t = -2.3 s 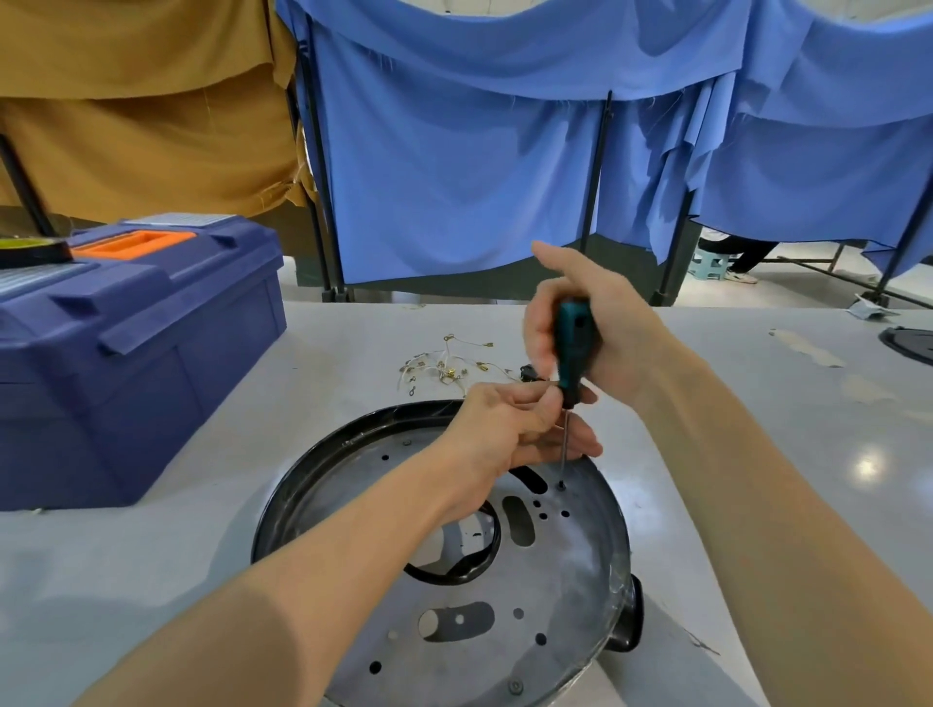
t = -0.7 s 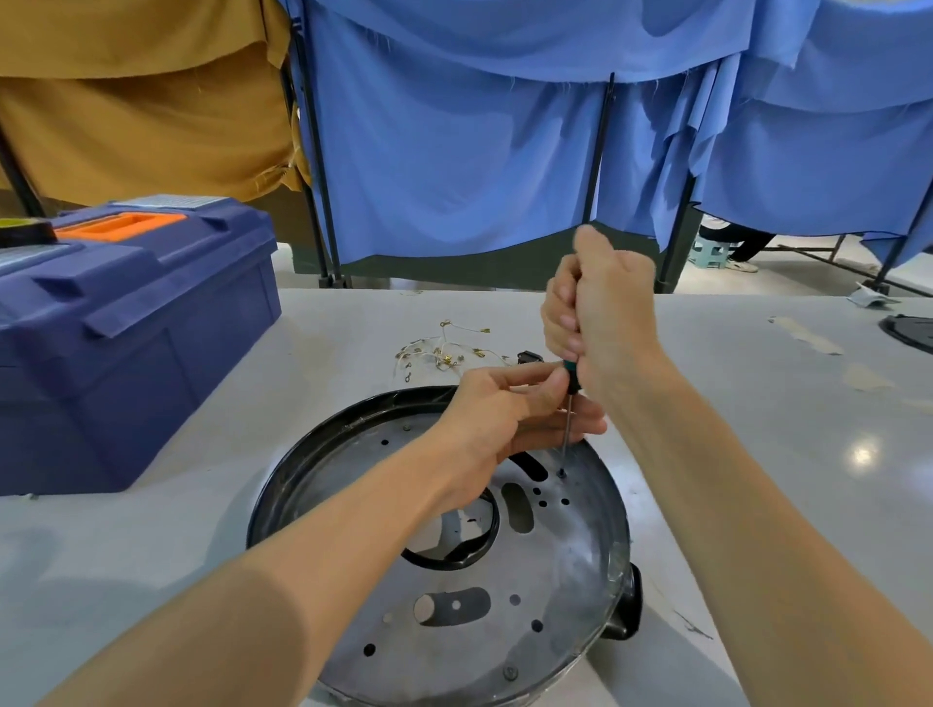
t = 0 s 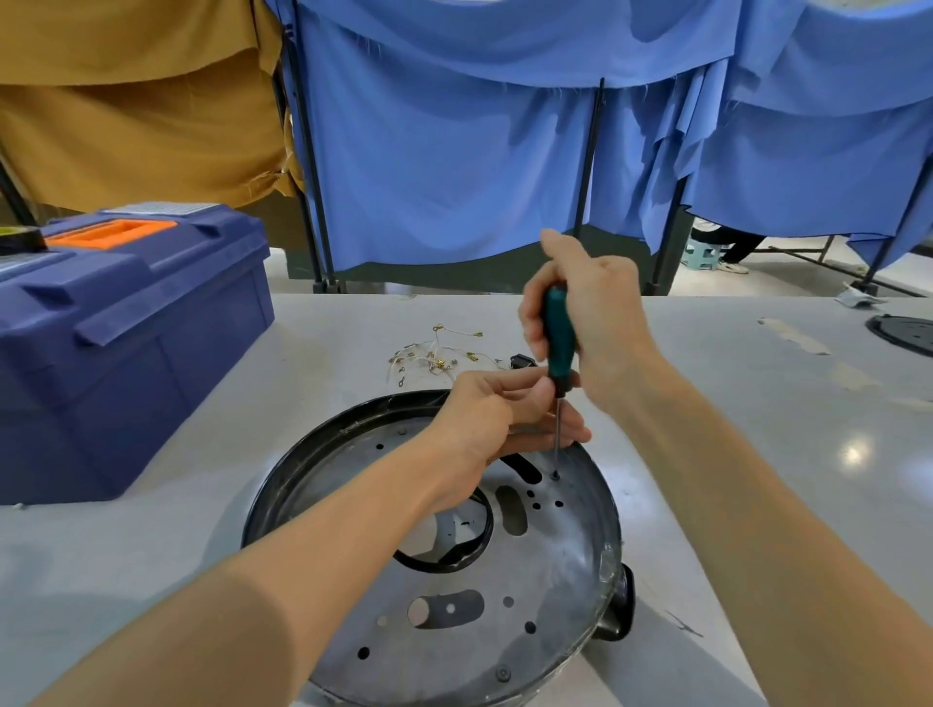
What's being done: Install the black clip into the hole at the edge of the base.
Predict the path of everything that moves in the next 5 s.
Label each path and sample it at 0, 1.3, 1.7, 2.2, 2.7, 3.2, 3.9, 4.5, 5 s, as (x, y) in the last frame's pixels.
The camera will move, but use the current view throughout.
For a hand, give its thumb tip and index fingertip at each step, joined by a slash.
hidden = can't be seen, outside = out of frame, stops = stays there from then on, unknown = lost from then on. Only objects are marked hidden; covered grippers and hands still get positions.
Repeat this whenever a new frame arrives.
left hand: (552, 386)/(579, 385) (565, 388)/(581, 384) (556, 384)/(577, 390) (561, 387)/(579, 389) (557, 391)/(577, 386) (554, 384)/(582, 390) (560, 386)/(578, 375) (575, 395)/(589, 377) (572, 392)/(586, 379)
right hand: (547, 236)/(535, 310) (571, 239)/(554, 318) (539, 237)/(568, 309) (539, 242)/(577, 312) (534, 240)/(575, 310) (531, 248)/(569, 312) (574, 245)/(559, 311) (609, 239)/(576, 307) (591, 242)/(574, 301)

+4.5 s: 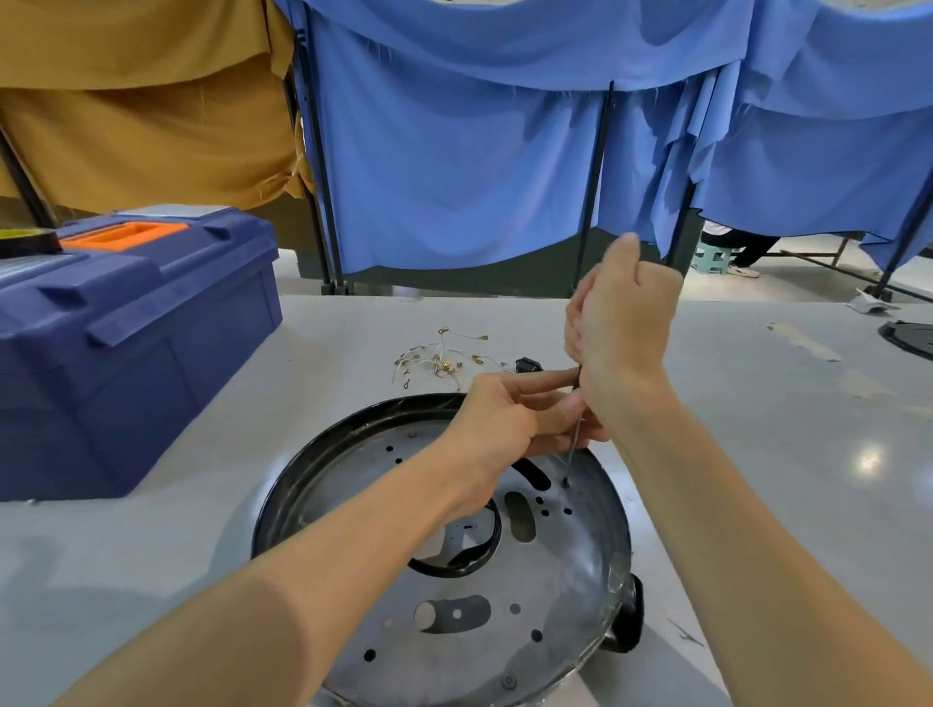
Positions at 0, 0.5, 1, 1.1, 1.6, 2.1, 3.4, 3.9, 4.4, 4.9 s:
screwdriver with green and black handle: (579, 382) (573, 378) (570, 378) (569, 390) (570, 381) (569, 382) (571, 367) (571, 431) (567, 386) (571, 384)
left hand: (579, 401)/(594, 383) (576, 399)/(591, 385) (576, 401)/(588, 389) (578, 406)/(595, 395) (574, 399)/(589, 386) (564, 396)/(587, 395) (566, 396)/(589, 394) (573, 414)/(587, 389) (565, 398)/(581, 384) (568, 396)/(595, 405)
right hand: (615, 245)/(582, 313) (597, 248)/(579, 307) (583, 244)/(574, 311) (603, 242)/(564, 319) (583, 259)/(570, 317) (533, 255)/(578, 315) (532, 236)/(569, 312) (621, 235)/(567, 323) (568, 245)/(564, 323) (524, 256)/(595, 318)

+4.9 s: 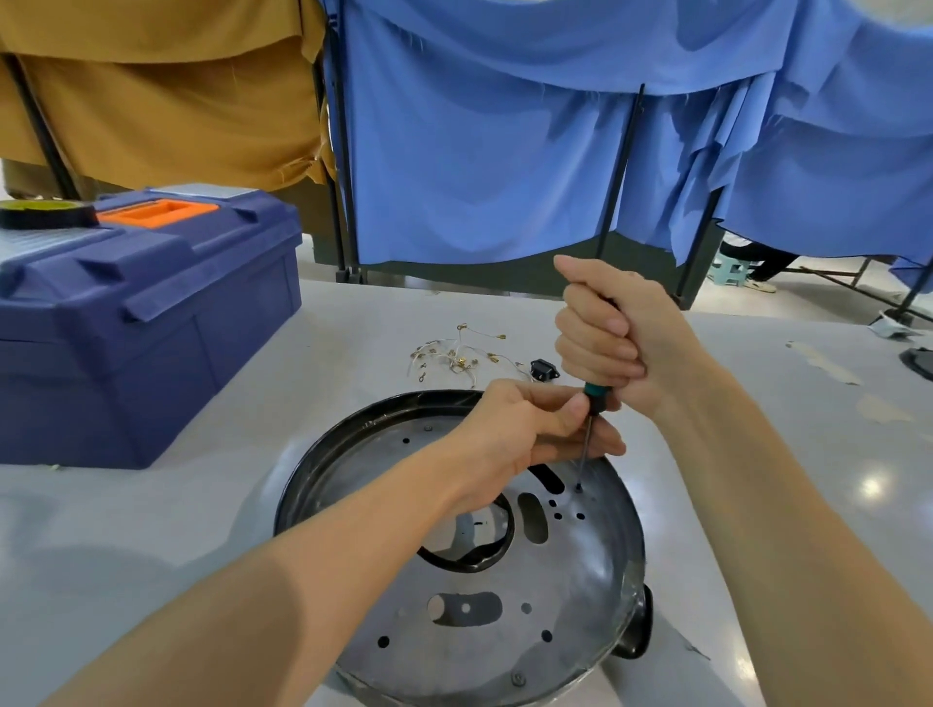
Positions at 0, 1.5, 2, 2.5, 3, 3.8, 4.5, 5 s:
round black cooker base with metal plate: (461, 550) (461, 550) (461, 550) (461, 550) (466, 545) (459, 569) (480, 491) (490, 382)
screwdriver with green and black handle: (596, 392) hidden (715, 426) (673, 464) (673, 469) (662, 499) (707, 496) (648, 500)
left hand: (589, 403)/(617, 414) (585, 407)/(604, 403) (548, 471)/(580, 471) (563, 493)/(575, 484) (533, 492)/(532, 483) (478, 555)/(490, 512) (478, 434)/(488, 440) unknown
right hand: (557, 261)/(626, 329) (633, 255)/(593, 340) (616, 317)/(632, 372) (580, 422)/(594, 445) (573, 430)/(589, 450) (575, 434)/(594, 459) (617, 385)/(609, 428) (554, 404)/(560, 414)

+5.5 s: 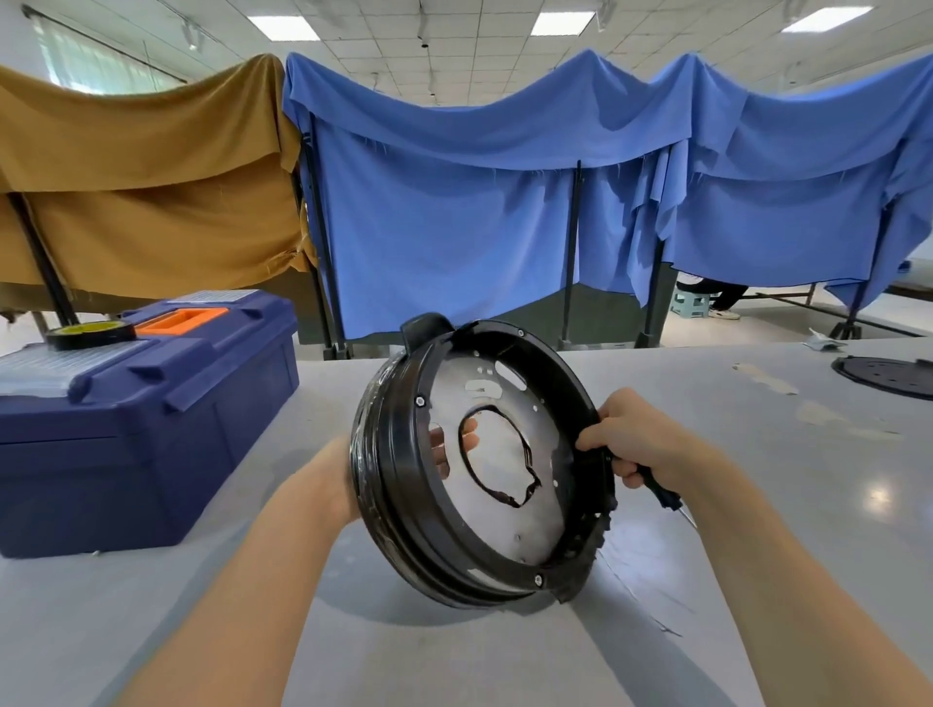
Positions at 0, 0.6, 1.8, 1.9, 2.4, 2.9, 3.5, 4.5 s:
round black cooker base with metal plate: (484, 461) (474, 514) (449, 570) (449, 570) (447, 570) (433, 566) (422, 570) (423, 567)
screwdriver with green and black handle: (665, 496) (639, 481) hidden hidden hidden (568, 386) (586, 415) (565, 476)
left hand: (417, 438)/(432, 449) (443, 391)/(422, 391) (472, 539)/(457, 462) (472, 529)/(459, 460) (466, 521)/(452, 459) (440, 511)/(428, 461) (428, 509)/(414, 460) (448, 464)/(414, 457)
right hand: (588, 447)/(596, 441) (578, 453)/(588, 432) (488, 472)/(524, 453) (489, 471)/(523, 452) (471, 470)/(530, 454) (566, 393)/(543, 385) (604, 393)/(605, 386) (558, 435)/(569, 433)

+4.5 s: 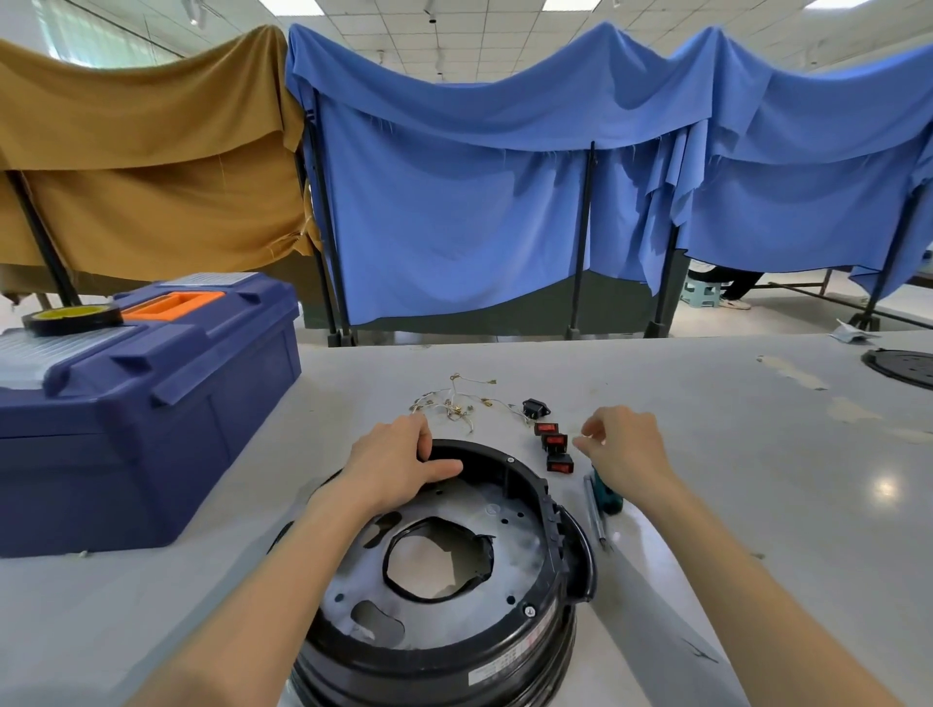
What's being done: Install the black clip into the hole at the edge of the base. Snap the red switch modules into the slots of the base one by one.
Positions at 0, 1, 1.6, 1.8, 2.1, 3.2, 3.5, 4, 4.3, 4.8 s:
round black cooker base with metal plate: (433, 576) (433, 572) (423, 575) (414, 576) (404, 571) (410, 552) (410, 558) stops
red and black switch module: (554, 442) (556, 415) (552, 430) (548, 454) (545, 462) (533, 463) stops
left hand: (460, 461)/(423, 454) (458, 449)/(424, 447) (438, 456)/(432, 435) (431, 442)/(422, 438) (412, 442)/(403, 417) (515, 471)/(505, 437) (529, 474)/(508, 459) (527, 477)/(498, 467) (526, 473)/(497, 468) (526, 472)/(505, 470)
right hand: (576, 431)/(587, 429) (569, 423)/(555, 413) (553, 415)/(543, 435) (548, 435)/(538, 453) (547, 444)/(530, 455) (535, 475)/(535, 460) (536, 477)/(535, 461) stops

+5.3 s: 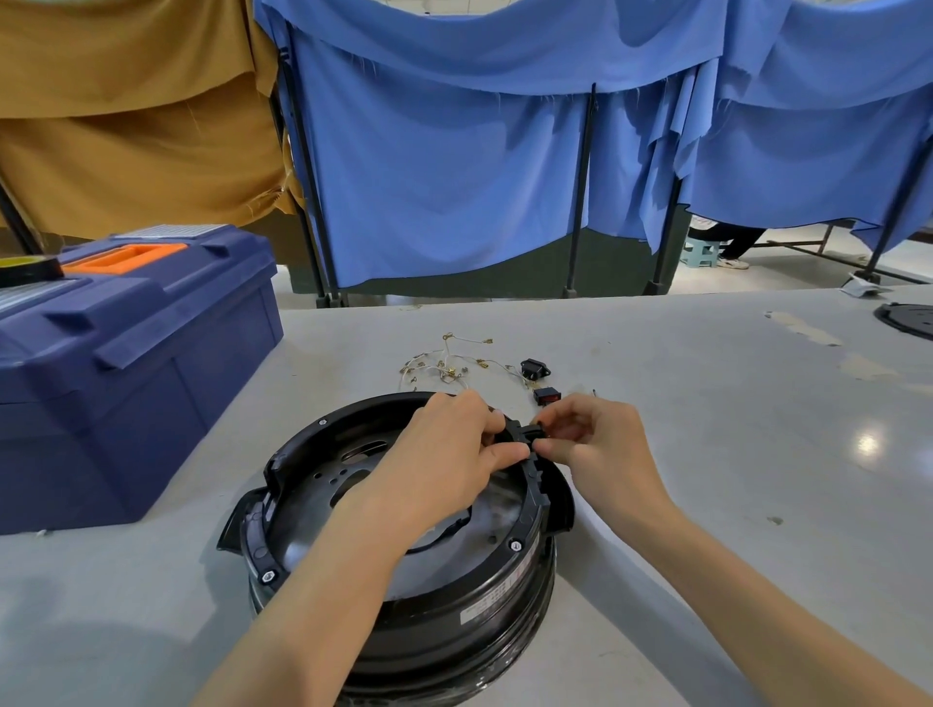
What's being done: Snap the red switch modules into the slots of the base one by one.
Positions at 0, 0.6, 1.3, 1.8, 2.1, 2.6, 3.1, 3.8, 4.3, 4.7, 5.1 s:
red and black switch module: (534, 434) (534, 434) (528, 427) (526, 427) (527, 429) (526, 431) (524, 429) (525, 436) (523, 437) (509, 434) (503, 441)
left hand: (528, 440)/(500, 436) (527, 437)/(489, 455) (523, 435)/(495, 453) (535, 442)/(509, 445) (538, 445)/(508, 442) (537, 445)/(510, 444) (534, 448)/(502, 449) (514, 466)/(506, 408) (497, 470)/(504, 405) (483, 411)/(497, 389) (484, 418)/(495, 396)
right hand: (536, 449)/(534, 432) (540, 453)/(533, 436) (540, 446)/(528, 427) (533, 435)/(534, 420) (533, 435)/(534, 427) (534, 437)/(531, 435) (539, 439)/(528, 432) (558, 454)/(520, 434) (551, 447)/(518, 430) (550, 432)/(525, 421) (557, 409)/(564, 401)

